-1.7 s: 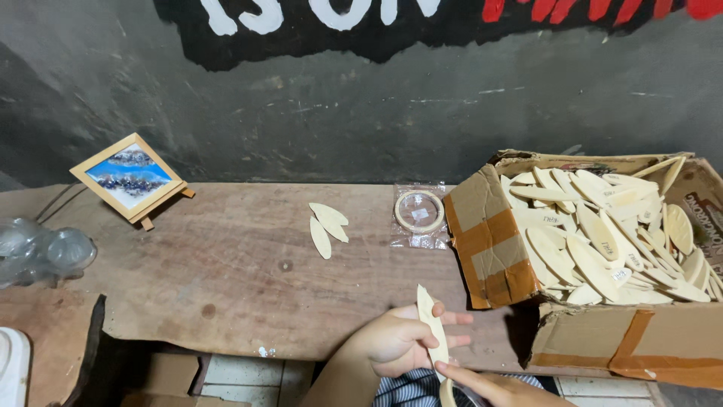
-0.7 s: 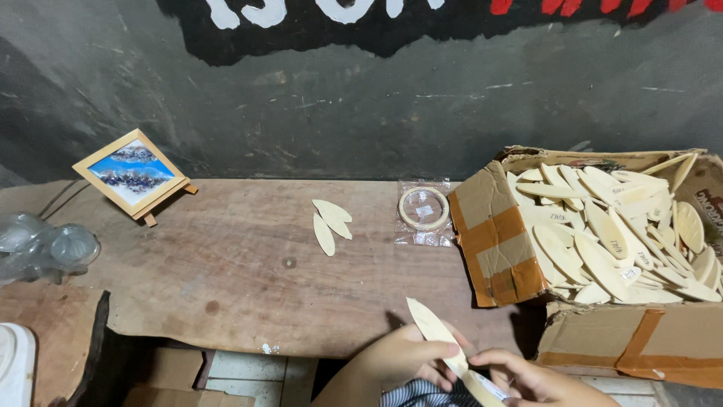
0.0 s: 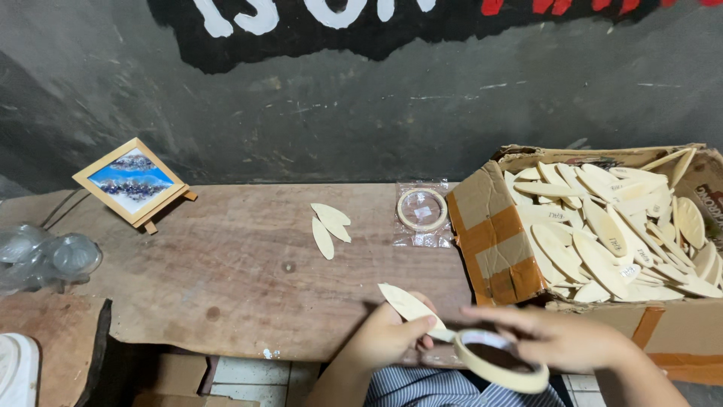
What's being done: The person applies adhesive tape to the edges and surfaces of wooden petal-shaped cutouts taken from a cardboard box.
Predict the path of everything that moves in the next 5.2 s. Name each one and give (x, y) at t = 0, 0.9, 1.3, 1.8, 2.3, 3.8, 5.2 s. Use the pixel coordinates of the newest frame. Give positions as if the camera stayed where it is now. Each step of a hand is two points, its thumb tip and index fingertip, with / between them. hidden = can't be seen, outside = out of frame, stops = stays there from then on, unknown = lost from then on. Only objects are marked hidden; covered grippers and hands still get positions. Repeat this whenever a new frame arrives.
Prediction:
wooden petal-shaped cutout: (411, 310) (396, 306) (392, 307) (391, 312) (392, 313) (398, 313) (375, 279)
roll of masking tape: (500, 360) (478, 321) (479, 332) (477, 335) (480, 328) (488, 330) (426, 303)
left hand: (434, 321)/(434, 316) (426, 322)/(413, 303) (419, 322)/(411, 309) (421, 330)/(412, 319) (423, 329)/(414, 319) (427, 329)/(419, 315) (406, 283)/(407, 278)
right hand: (516, 349)/(464, 315) (485, 310)/(455, 301) (498, 340)/(490, 361) (519, 336)/(513, 343) (522, 330)/(511, 337) (527, 332)/(517, 344) (417, 286)/(412, 274)

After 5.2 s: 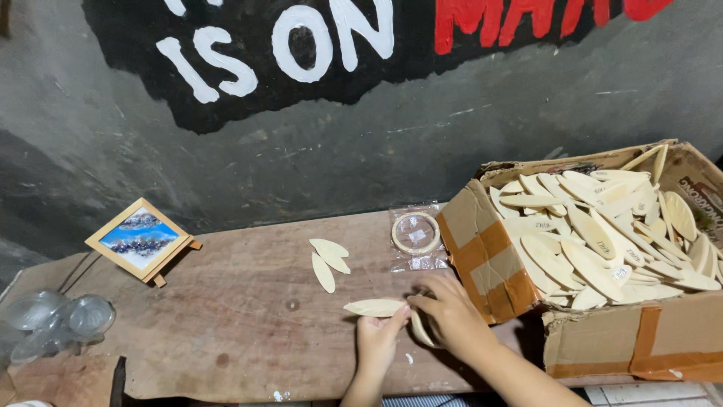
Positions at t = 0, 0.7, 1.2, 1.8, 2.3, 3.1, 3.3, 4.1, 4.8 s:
wooden petal-shaped cutout: (376, 308) (385, 309) (385, 310) (384, 306) (382, 298) (395, 279) (398, 286) (402, 289) (402, 299)
roll of masking tape: (426, 327) (439, 331) (447, 318) (454, 317) (441, 320) (442, 321) (438, 329) stops
left hand: (406, 308)/(408, 302) (412, 318)/(403, 305) (412, 319)/(402, 316) (409, 315)/(410, 314) (405, 307)/(385, 295) (408, 296)/(403, 288) (415, 303)/(408, 292) (420, 309)/(410, 302) (417, 312)/(408, 306)
right hand: (416, 310)/(409, 298) (421, 318)/(421, 319) (417, 328)/(420, 325) (415, 325)/(417, 323) (420, 323)/(425, 310) (418, 336)/(418, 329) (417, 339)/(413, 337) (413, 364)/(426, 366) (412, 367)/(413, 366)

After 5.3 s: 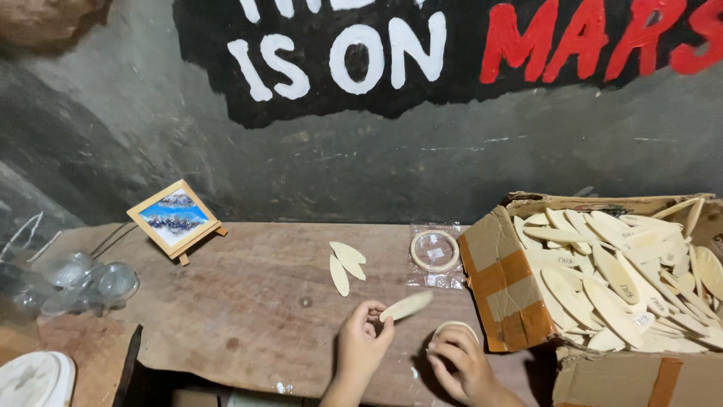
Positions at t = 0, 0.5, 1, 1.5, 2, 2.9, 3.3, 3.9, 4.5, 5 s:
wooden petal-shaped cutout: (406, 306) (421, 332) (421, 330) (427, 335) (427, 336) (430, 340) (435, 346) (435, 353) outside (424, 395)
roll of masking tape: (454, 343) (448, 359) (444, 362) (448, 365) (448, 367) (454, 372) (465, 375) (465, 391) outside outside
left hand: (388, 321)/(387, 314) (417, 315)/(418, 301) (413, 317)/(418, 300) (420, 323)/(425, 306) (423, 325)/(427, 307) (426, 332)/(434, 314) (433, 343)/(434, 323) (432, 349)/(426, 337) outside/(415, 402) (407, 388)/(411, 374)
right hand: (433, 356)/(431, 345) (431, 329)/(426, 320) (427, 324)/(430, 310) (430, 322)/(427, 324) (427, 322)/(426, 327) (426, 325)/(428, 336) (433, 330)/(447, 326) (438, 376)/(454, 346) outside/(446, 397) outside/(421, 392)

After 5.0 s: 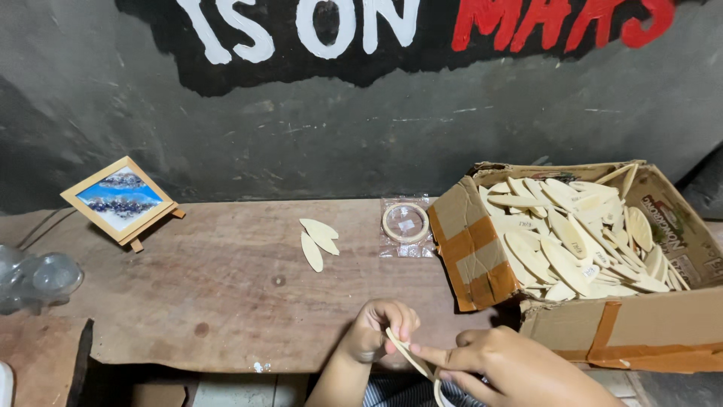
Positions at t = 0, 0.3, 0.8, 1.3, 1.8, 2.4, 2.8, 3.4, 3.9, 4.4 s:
wooden petal-shaped cutout: (408, 354) (408, 350) (410, 348) (416, 320) (402, 307) (406, 311) stops
roll of masking tape: (460, 391) (467, 385) (468, 385) (456, 358) (425, 349) (429, 370) (427, 371) (425, 372) (436, 371) (439, 374)
left hand: (393, 349)/(394, 337) (389, 341)/(392, 330) (390, 336)/(394, 329) (411, 302)/(411, 292) (397, 280)/(408, 267) (402, 287)/(414, 272) (400, 288)/(413, 276) (407, 305)/(413, 272) (410, 313)/(403, 265) (411, 317)/(415, 270)
right hand: (440, 376)/(406, 351) (441, 375)/(421, 360) (439, 371)/(417, 360) (434, 351)/(443, 353) (424, 334)/(411, 313) (427, 366)/(403, 314) (417, 351)/(399, 320) (414, 352)/(398, 320) (422, 352)/(407, 329) (423, 351)/(417, 352)

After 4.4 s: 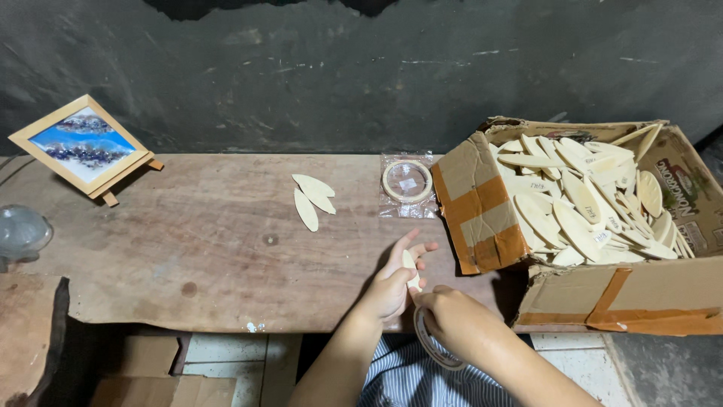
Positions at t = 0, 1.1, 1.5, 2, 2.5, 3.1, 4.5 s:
wooden petal-shaped cutout: (410, 274) (410, 270) (411, 271) (411, 274) (404, 271) (402, 272) (394, 274)
roll of masking tape: (442, 337) (439, 323) (440, 330) (439, 335) (435, 339) (432, 350) (418, 350)
left hand: (413, 279)/(418, 231) (409, 281)/(415, 239) (407, 282)/(417, 242) (408, 284)/(418, 244) (401, 287)/(404, 245) (399, 286)/(398, 249) (388, 284)/(379, 249)
right hand: (426, 314)/(420, 315) (431, 316)/(411, 289) (434, 325)/(409, 294) (432, 324)/(404, 297) (420, 328)/(424, 279) (422, 329)/(412, 302) (412, 321)/(403, 291)

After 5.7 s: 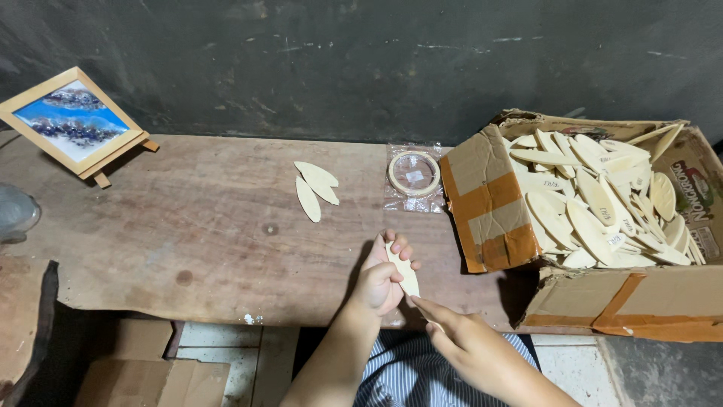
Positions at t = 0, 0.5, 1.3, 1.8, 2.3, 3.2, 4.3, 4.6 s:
wooden petal-shaped cutout: (402, 270) (403, 274) (403, 240) (399, 241) (420, 235) stops
roll of masking tape: (444, 333) (441, 335) (434, 291) (438, 286) (445, 295) (452, 289) (458, 287) (462, 288)
left hand: (394, 282)/(390, 244) (394, 284)/(391, 246) (397, 246)/(403, 207) (396, 245)/(394, 215) (421, 250)/(433, 215) (422, 235)/(429, 225) stops
right hand: (431, 325)/(409, 297) (428, 328)/(406, 306) (424, 290)/(403, 266) (428, 282)/(409, 264) (438, 279)/(418, 265) (440, 290)/(433, 263) (444, 298)/(433, 265) (445, 298)/(436, 266)

